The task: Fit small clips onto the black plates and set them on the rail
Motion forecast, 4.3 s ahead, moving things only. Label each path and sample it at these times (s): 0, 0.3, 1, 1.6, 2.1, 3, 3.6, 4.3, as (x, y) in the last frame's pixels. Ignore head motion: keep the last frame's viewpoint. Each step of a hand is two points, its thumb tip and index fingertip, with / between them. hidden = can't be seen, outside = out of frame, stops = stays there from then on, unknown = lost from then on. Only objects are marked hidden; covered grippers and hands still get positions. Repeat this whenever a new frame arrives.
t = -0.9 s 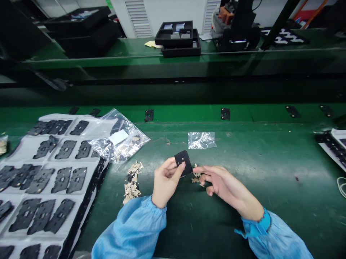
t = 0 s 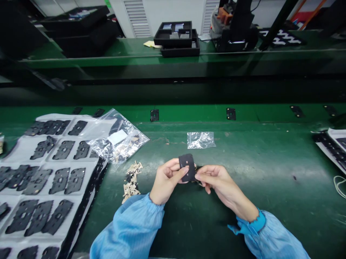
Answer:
black plastic plate: (187, 168) (189, 171) (189, 172) (187, 177) (196, 178) (197, 177) (189, 183) (216, 114)
left hand: (189, 168)/(189, 161) (190, 171)/(192, 165) (189, 174)/(192, 168) (190, 178)/(192, 176) (192, 180)/(196, 177) (191, 180)/(198, 177) (187, 175)/(191, 169) (167, 154)/(172, 149)
right hand: (197, 176)/(197, 177) (197, 184)/(190, 175) (197, 175)/(195, 174) (196, 178)/(190, 177) (202, 179)/(192, 177) (204, 181)/(193, 178) (195, 179)/(193, 179) (222, 116)/(219, 114)

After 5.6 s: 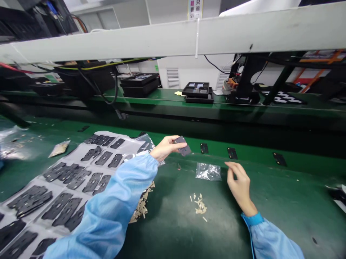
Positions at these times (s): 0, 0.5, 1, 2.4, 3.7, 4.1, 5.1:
black plastic plate: (183, 146) (172, 143) (197, 146) stops
black plastic plate: (143, 134) (146, 132) (147, 132) (114, 194) (128, 194) (126, 197) (144, 197)
left hand: (185, 144)/(184, 142) (171, 134)/(170, 131) (152, 129)/(150, 128) (117, 187)/(124, 181) (140, 193)/(141, 192) (140, 196)/(141, 198) (162, 196)/(163, 187)
right hand: (232, 169)/(225, 163) (233, 179)/(229, 175) (232, 178)/(227, 175) (233, 181)/(227, 177) (228, 184)/(222, 180) (165, 198)/(160, 194) (161, 198)/(161, 196)

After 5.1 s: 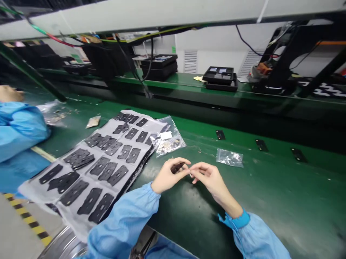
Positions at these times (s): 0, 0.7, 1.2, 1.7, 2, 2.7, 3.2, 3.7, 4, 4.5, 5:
black plastic plate: (177, 168) (220, 176) (215, 181) (212, 175) (213, 177) (214, 180) (214, 181) (212, 180) (214, 179) (217, 184) (213, 175)
small black and amber clip: (191, 173) (231, 177) (227, 181) (223, 180) (227, 179) (226, 181) (237, 176) (233, 178) (232, 178) (228, 181) hidden
left hand: (191, 170)/(191, 164) (232, 179)/(230, 183) (224, 183)/(224, 187) (221, 178)/(221, 180) (224, 182)/(223, 184) (223, 182)/(224, 185) (219, 180)/(221, 183) (217, 181)/(221, 183) (222, 183)/(221, 177) (225, 184)/(230, 182) (226, 178)/(225, 180)
right hand: (192, 171)/(190, 170) (236, 179)/(234, 181) (231, 184)/(227, 186) (232, 186)/(223, 183) (233, 183)/(228, 180) (229, 182)/(226, 184) (241, 177)/(239, 179) (236, 178)/(233, 181) (235, 178)/(232, 181) (230, 180)/(228, 183) (233, 178)/(229, 179)

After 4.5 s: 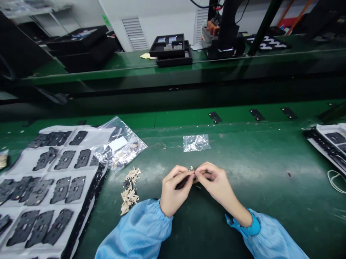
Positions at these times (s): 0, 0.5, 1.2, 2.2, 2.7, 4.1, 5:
black plastic plate: (183, 181) (177, 173) (175, 163) (178, 165) (180, 168) (188, 180) (191, 182)
left hand: (193, 177)/(197, 173) (191, 171)/(193, 172) (179, 162)/(177, 158) (181, 164)/(178, 163) (183, 165)/(180, 164) (186, 173)/(189, 168) (190, 180)/(196, 177)
right hand: (196, 172)/(195, 175) (197, 169)/(195, 171) (198, 171)/(190, 174) (199, 168)/(190, 171) (196, 173)/(193, 176) (195, 176)/(190, 175) (203, 180)/(193, 176)

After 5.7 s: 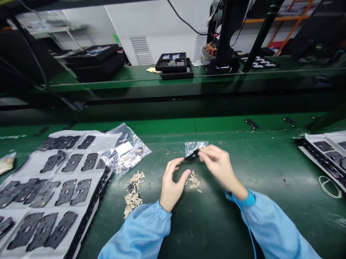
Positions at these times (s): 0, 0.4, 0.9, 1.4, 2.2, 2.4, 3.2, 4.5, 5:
black plastic plate: (192, 155) (209, 126) (227, 135) stops
black plastic plate: (86, 142) (86, 142) (86, 142) (84, 141) (74, 140) (116, 158) (188, 180) (123, 190) (118, 194)
left hand: (188, 171)/(186, 161) (178, 165)/(181, 160) (149, 166)/(153, 165) (83, 139)/(80, 138) (77, 137)/(81, 141) (116, 160)/(118, 159) (184, 181)/(189, 178) (131, 186)/(131, 186) (127, 187)/(131, 181)
right hand: (201, 153)/(198, 158) (219, 135)/(212, 129) unknown

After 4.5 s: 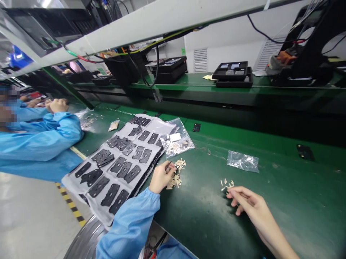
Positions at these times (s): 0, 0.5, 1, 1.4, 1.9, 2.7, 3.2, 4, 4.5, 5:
black plastic plate: (169, 168) (167, 169) (162, 176) (159, 174) (203, 181) (241, 179) (236, 175) (231, 172) (235, 175) (232, 173)
small black and amber clip: hidden hidden (180, 176) (180, 172) (215, 178) (239, 184) (236, 185) (236, 183) (237, 186) (237, 189)
left hand: (176, 168)/(176, 168) (177, 167)/(179, 164) (177, 174)/(179, 171) (176, 172)/(177, 172) (214, 180)/(214, 181) (239, 184)/(235, 189) (236, 186)/(233, 189) (234, 183)/(233, 186) (236, 187)/(237, 188) (233, 186)/(234, 190)
right hand: (232, 192)/(228, 193) (215, 191)/(214, 193) (181, 176)/(181, 175) (183, 175)/(179, 173) (219, 178)/(217, 178) (246, 189)/(239, 188) (241, 189)/(236, 189) (243, 187)/(238, 184) (240, 187)/(239, 189) (242, 188)/(240, 191)

